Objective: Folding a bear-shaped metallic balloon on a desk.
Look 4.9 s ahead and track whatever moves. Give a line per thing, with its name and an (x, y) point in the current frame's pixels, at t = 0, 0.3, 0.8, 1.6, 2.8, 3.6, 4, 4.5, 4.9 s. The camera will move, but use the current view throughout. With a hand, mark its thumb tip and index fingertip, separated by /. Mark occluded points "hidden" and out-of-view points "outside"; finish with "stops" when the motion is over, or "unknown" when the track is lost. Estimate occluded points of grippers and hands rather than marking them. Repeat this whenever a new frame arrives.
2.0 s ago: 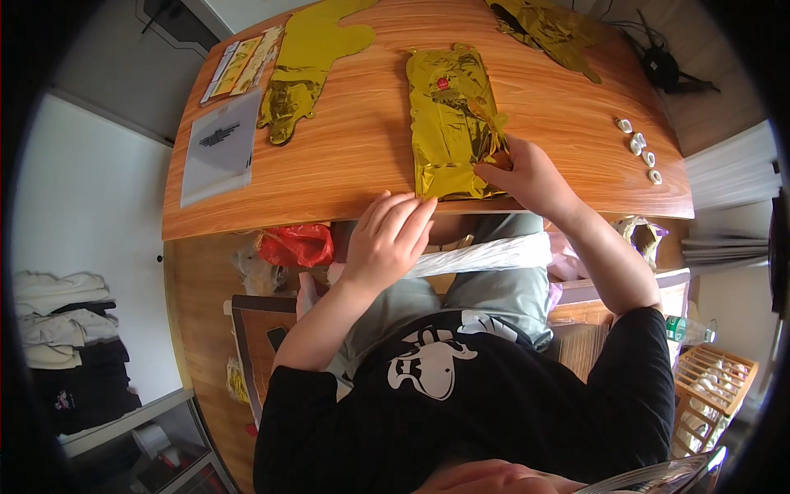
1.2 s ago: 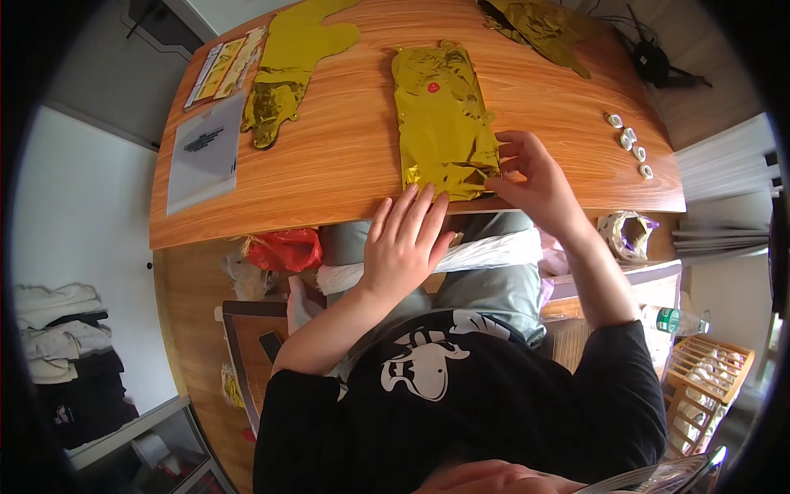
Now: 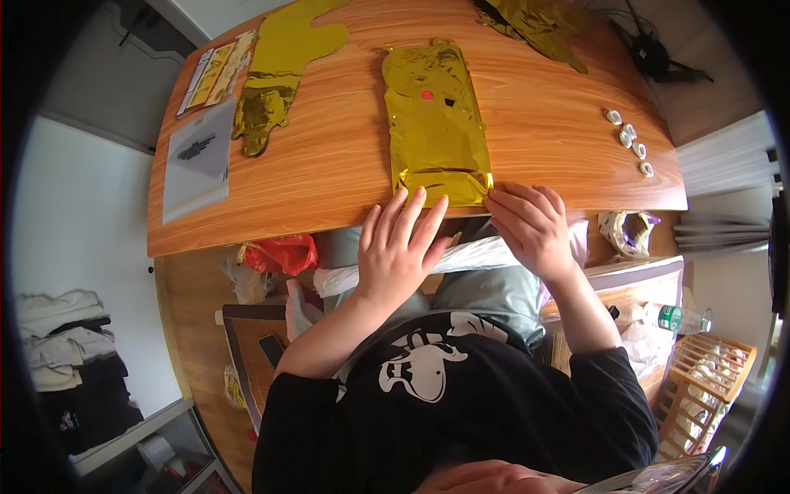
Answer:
gold bear-shaped foil balloon: (434, 123) (436, 132) (440, 137) (438, 146) (436, 172) (435, 166) (438, 126) stops
left hand: (442, 237)/(441, 200) (410, 234)/(420, 219) (393, 232)/(404, 225) (404, 225)/(415, 154) (390, 220)/(419, 181) (398, 207)/(414, 178) (395, 163)/(378, 131) (392, 167)/(375, 102) (391, 184)/(376, 106)
right hand: (499, 221)/(492, 203) (504, 223)/(498, 212) (506, 227)/(501, 219) (482, 225)/(479, 153) (497, 206)/(469, 174) (481, 203)/(465, 178) (473, 154)/(480, 123) (469, 155)/(493, 94) (473, 163)/(489, 107)

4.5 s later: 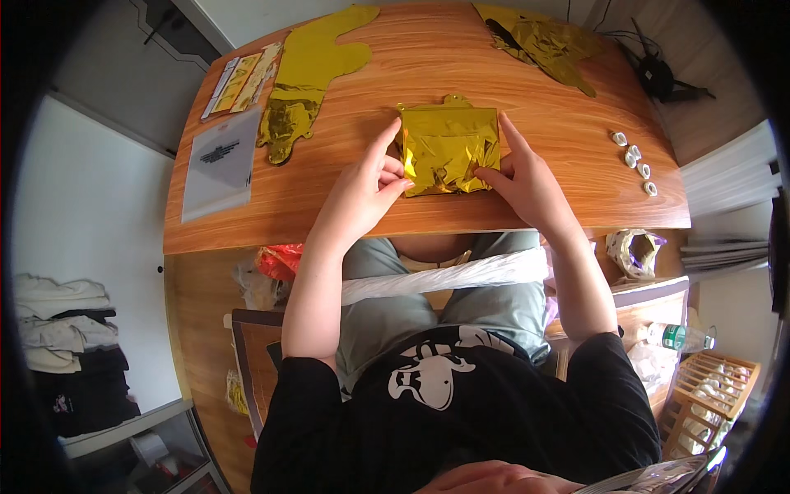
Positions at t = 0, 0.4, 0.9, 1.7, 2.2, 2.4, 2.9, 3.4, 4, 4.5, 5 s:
gold bear-shaped foil balloon: (451, 148) (453, 150) (444, 198) (445, 198) (445, 201) (445, 200) (446, 196) (452, 156) stops
left hand: (410, 183)/(396, 121) (407, 199)/(398, 124) (397, 225)/(416, 200) (399, 233)/(420, 214) (400, 231)/(418, 214) (401, 231)/(420, 212) (397, 229)/(417, 206) (404, 198)/(395, 158) (401, 170)/(395, 130) (446, 197)/(469, 151) (445, 199)/(465, 149)
right hand: (482, 174)/(505, 117) (486, 182)/(501, 129) (498, 226)/(479, 214) (492, 231)/(480, 211) (500, 231)/(483, 212) (498, 233)/(482, 212) (489, 229)/(480, 210) (492, 192)/(501, 150) (490, 180)/(505, 136) (488, 176)/(501, 136) (492, 191)/(502, 155)

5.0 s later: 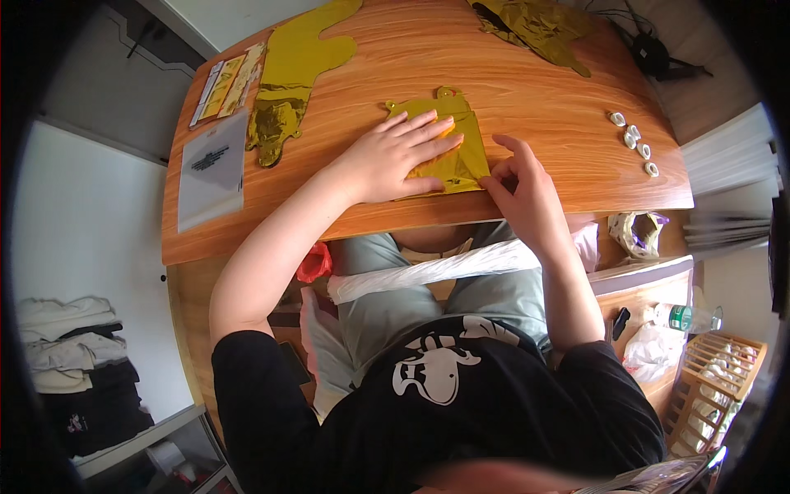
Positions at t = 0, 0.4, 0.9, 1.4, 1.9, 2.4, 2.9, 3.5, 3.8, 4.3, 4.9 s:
gold bear-shaped foil balloon: (439, 144) (441, 146) (444, 148) (434, 148) (435, 147) (431, 147) (431, 146) (430, 184) (438, 198) (439, 194) (447, 179)
left hand: (441, 189)/(459, 136) (440, 203)/(459, 137) (437, 195)/(446, 132) (400, 203)/(416, 124) (435, 181)/(412, 101) (464, 175)/(450, 121) (465, 180)/(447, 118) (426, 234)/(444, 211) (413, 230)/(430, 207) (408, 145)/(399, 111) (445, 154)/(449, 109)
right hand: (489, 179)/(498, 141) (502, 187)/(508, 141) (466, 180)/(452, 112) (474, 196)/(453, 109) (475, 196)/(453, 106) (475, 198)/(449, 100) (474, 198)/(447, 99) (484, 249)/(460, 171) (483, 223)/(469, 197) (473, 165)/(472, 166) (470, 153)/(481, 135)

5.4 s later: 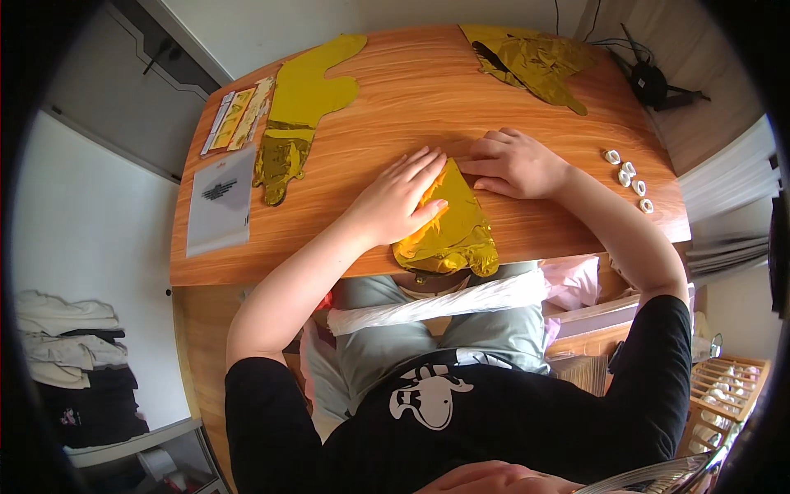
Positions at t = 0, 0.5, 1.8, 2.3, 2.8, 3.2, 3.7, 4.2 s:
left hand: (443, 204)/(440, 156) (443, 207)/(443, 158) (439, 230)/(451, 160) (442, 222)/(452, 160) (445, 225)/(452, 158) (447, 224)/(454, 156) (448, 226)/(455, 157) (445, 206)/(456, 158)
right hand: (480, 186)/(462, 166) (476, 169)/(460, 153) (489, 196)/(466, 184) (478, 199)/(465, 188) (476, 197)/(465, 190) (471, 195)/(463, 187) (479, 201)/(471, 198) (475, 204)/(466, 198)

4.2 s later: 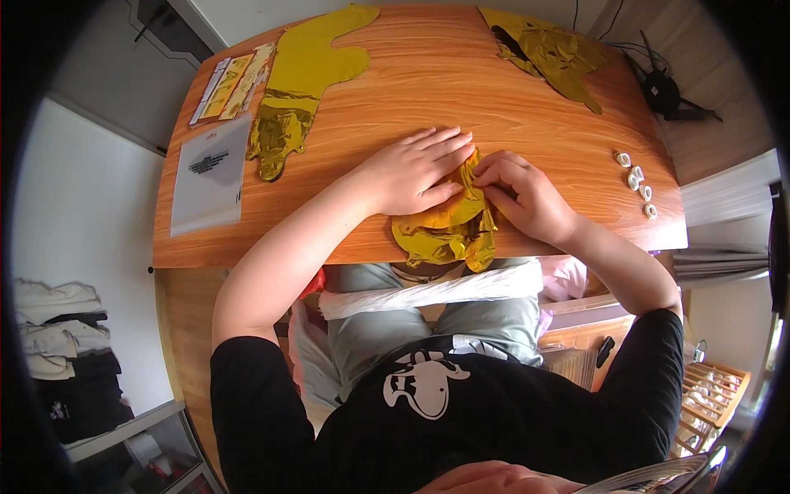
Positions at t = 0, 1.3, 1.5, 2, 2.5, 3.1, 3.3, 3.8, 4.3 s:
left hand: (457, 192)/(471, 143) (452, 169)/(478, 141) (455, 188)/(479, 155) (454, 191)/(484, 155) (441, 229)/(484, 152) (447, 222)/(475, 170) (447, 229)/(475, 170) (449, 189)/(472, 147) (435, 184)/(473, 165)
right hand: (489, 193)/(481, 186) (486, 197)/(478, 189) (485, 197)/(478, 189) (494, 231)/(478, 207) (492, 233)/(478, 213) (493, 227)/(476, 210) (493, 225)/(477, 210) (469, 196)/(462, 179) (469, 218)/(464, 201)

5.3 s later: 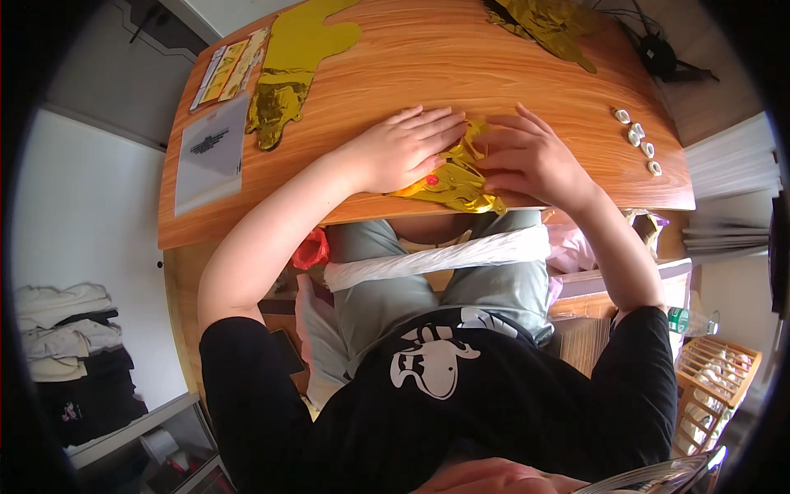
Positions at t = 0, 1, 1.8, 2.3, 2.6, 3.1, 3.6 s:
gold bear-shaped foil balloon: (451, 170) (448, 174) (445, 172) (434, 165) (431, 163) (430, 164) (439, 159)
left hand: (440, 161)/(461, 126) (440, 170)/(466, 134) (427, 162)/(463, 133) (400, 169)/(416, 118) (385, 188)/(402, 133) (378, 180)/(405, 121) (450, 251)/(442, 169)
right hand: (496, 184)/(483, 157) (492, 191)/(483, 177) (464, 154)/(463, 143) (461, 152)/(460, 141) (459, 153)/(457, 143) (458, 152)/(457, 138) (468, 157)/(466, 127)

